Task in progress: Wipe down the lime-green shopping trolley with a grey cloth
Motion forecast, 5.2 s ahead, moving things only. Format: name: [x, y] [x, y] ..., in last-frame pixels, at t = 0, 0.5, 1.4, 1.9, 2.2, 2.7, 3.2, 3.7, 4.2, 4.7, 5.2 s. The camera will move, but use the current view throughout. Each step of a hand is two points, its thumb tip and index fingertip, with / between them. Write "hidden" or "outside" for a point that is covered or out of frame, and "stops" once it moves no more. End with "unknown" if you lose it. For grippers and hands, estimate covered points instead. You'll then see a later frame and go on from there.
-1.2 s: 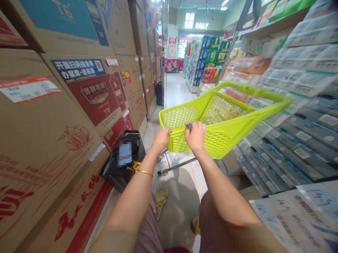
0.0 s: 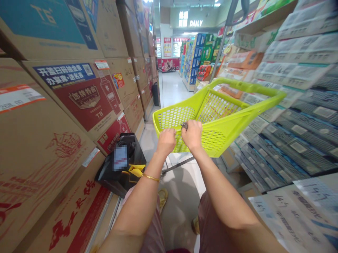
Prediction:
grey cloth: [185, 126] [179, 129] [174, 131] [176, 131] [174, 130] [184, 128] [185, 128] [178, 129] [190, 127] [181, 128] [187, 127]
right hand: [185, 128]/[183, 127] [179, 131]/[178, 129] [175, 133]/[174, 130] [177, 132]/[176, 130] [175, 133]/[175, 130] [184, 130]/[183, 128] [185, 130]/[185, 128] [178, 132]/[177, 129] [190, 130]/[188, 127] [182, 132]/[182, 128] [187, 129]/[187, 128]

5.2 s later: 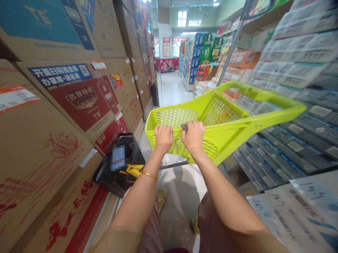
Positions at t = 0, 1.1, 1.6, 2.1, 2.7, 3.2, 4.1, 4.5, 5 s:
grey cloth: [184, 127] [178, 130] [194, 126] [181, 129] [179, 129] [194, 127] [204, 125] [187, 129] [197, 127]
left hand: [173, 129]/[174, 132] [177, 131]/[177, 134] [178, 130]/[179, 134] [177, 131]/[178, 134] [177, 131]/[178, 134] [178, 130]/[179, 133] [186, 130]/[186, 133] stops
right hand: [184, 129]/[184, 128] [179, 132]/[178, 128] [193, 128]/[193, 126] [182, 132]/[182, 129] [179, 132]/[179, 129] [194, 128]/[194, 126] [203, 128]/[203, 126] [187, 132]/[186, 128] [196, 129]/[195, 127]

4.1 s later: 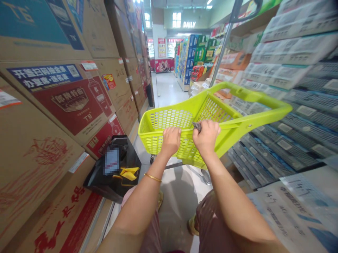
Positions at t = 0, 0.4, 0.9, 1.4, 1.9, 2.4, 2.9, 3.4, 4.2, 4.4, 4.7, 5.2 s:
grey cloth: [197, 126] [181, 131] [190, 128] [186, 128] [188, 128] [197, 126] [186, 129] [200, 126] [207, 125] [197, 127] [197, 127] [201, 127]
left hand: [180, 131]/[180, 134] [179, 132]/[179, 135] [181, 131]/[181, 135] [178, 130]/[179, 134] [181, 129]/[182, 130] [185, 129]/[184, 133] [183, 129]/[184, 133] [185, 128]/[185, 133] [184, 127]/[184, 131] [192, 127]/[193, 129] [193, 128]/[194, 132] [195, 127]/[194, 132]
right hand: [197, 129]/[196, 127] [181, 133]/[180, 130] [190, 131]/[189, 129] [187, 131]/[187, 128] [188, 130]/[188, 128] [197, 129]/[196, 126] [186, 131]/[185, 128] [199, 129]/[197, 125] [208, 130]/[205, 125] [199, 130]/[197, 127] [199, 131]/[196, 127] [202, 129]/[200, 126]

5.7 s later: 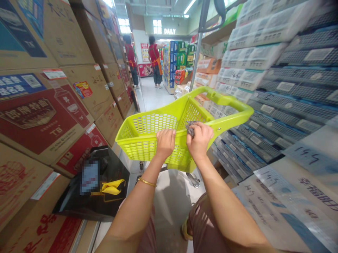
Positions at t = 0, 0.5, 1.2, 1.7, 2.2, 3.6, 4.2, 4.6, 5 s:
grey cloth: [190, 129] [175, 133] [178, 130] [194, 127] [179, 130] [178, 130] [194, 128] [186, 134] [187, 140]
left hand: [174, 132]/[174, 137] [171, 133]/[173, 137] [175, 131]/[178, 132] [178, 129]/[179, 132] [177, 130]/[177, 132] [176, 131]/[177, 133] [181, 129]/[182, 127] [183, 133]/[184, 128] [183, 132]/[185, 126]
right hand: [189, 133]/[187, 129] [175, 136]/[174, 133] [177, 134]/[176, 131] [194, 131]/[192, 127] [182, 133]/[180, 131] [178, 133]/[177, 131] [195, 133]/[192, 129] [186, 137]/[184, 137] [186, 142]/[184, 142]

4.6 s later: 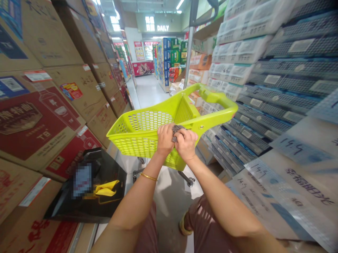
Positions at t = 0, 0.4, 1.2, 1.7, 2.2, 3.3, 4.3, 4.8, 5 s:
grey cloth: [176, 132] [178, 138] [174, 142] [174, 139] [178, 134] [172, 143] [201, 124] [181, 126] [203, 121]
left hand: [174, 131]/[175, 126] [174, 130]/[176, 124] [171, 131]/[173, 124] [171, 130]/[173, 124] [172, 130]/[174, 125] [172, 126]/[171, 126] [183, 122]/[185, 125] [179, 124]/[181, 127] [180, 123]/[182, 125]
right hand: [176, 135]/[174, 135] [177, 140]/[176, 140] [175, 143]/[173, 143] [174, 142]/[172, 142] [180, 135]/[177, 135] [173, 144]/[172, 145] [201, 127]/[202, 116] [184, 128]/[181, 121] [202, 124]/[201, 114]

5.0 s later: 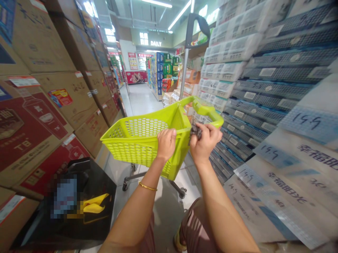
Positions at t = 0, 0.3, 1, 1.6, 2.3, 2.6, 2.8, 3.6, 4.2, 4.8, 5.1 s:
grey cloth: [196, 131] [181, 134] [173, 143] [175, 142] [175, 145] [169, 153] [169, 155] [170, 154] [171, 156] stops
left hand: [175, 132]/[177, 134] [174, 132]/[176, 134] [169, 134]/[171, 131] [168, 137]/[169, 130] [168, 155]/[166, 155] [167, 156]/[165, 155] [167, 156]/[165, 155] [168, 154]/[166, 154] [168, 156]/[168, 155] stops
right hand: [196, 133]/[195, 124] [184, 137]/[181, 129] [175, 146]/[171, 141] [176, 144]/[173, 139] [177, 148]/[173, 142] [170, 156]/[168, 152] [170, 156]/[168, 152] [173, 156]/[170, 151] [172, 159]/[170, 155] [173, 159]/[170, 154] [175, 157]/[173, 152]

